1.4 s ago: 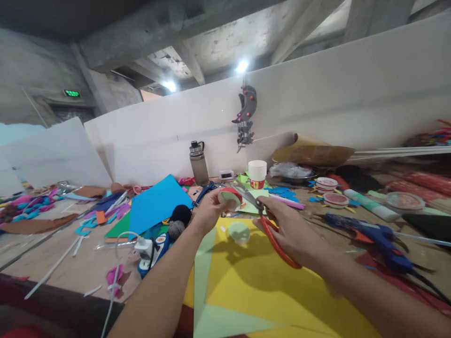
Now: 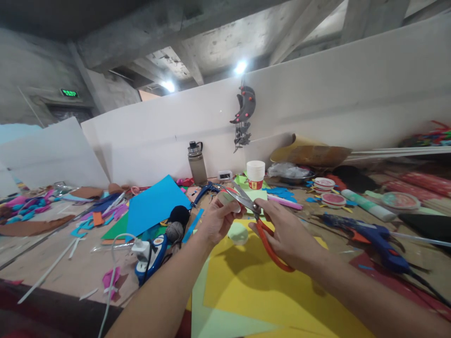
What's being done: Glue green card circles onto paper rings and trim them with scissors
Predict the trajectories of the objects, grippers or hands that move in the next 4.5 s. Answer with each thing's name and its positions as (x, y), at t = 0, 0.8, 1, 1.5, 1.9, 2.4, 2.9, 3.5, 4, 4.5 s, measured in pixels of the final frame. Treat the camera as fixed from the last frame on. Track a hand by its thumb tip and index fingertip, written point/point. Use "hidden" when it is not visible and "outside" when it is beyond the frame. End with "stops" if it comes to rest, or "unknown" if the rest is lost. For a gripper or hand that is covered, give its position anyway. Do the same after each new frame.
red-handled scissors: (261, 223) (259, 224) (259, 223) (259, 222) (265, 217) (259, 221) (260, 222) (265, 219) (264, 218) (266, 209)
red paper ring with green card circle: (228, 199) (224, 198) (224, 198) (222, 196) (217, 192) (224, 194) (226, 197) (224, 198) (226, 200) (220, 194)
left hand: (240, 202)/(236, 200) (238, 203)/(232, 199) (237, 202)/(232, 198) (232, 200)/(227, 192) (224, 193)/(219, 188) (230, 198)/(227, 188) (234, 201)/(233, 190) (224, 196)/(222, 194) stops
right hand: (252, 221)/(251, 204) (254, 221)/(251, 205) (254, 220)/(251, 205) (257, 220)/(251, 206) (256, 213)/(254, 208) (255, 218)/(250, 203) (257, 220)/(251, 204) (256, 217)/(253, 203) (255, 217)/(254, 200) (261, 207)/(262, 194)

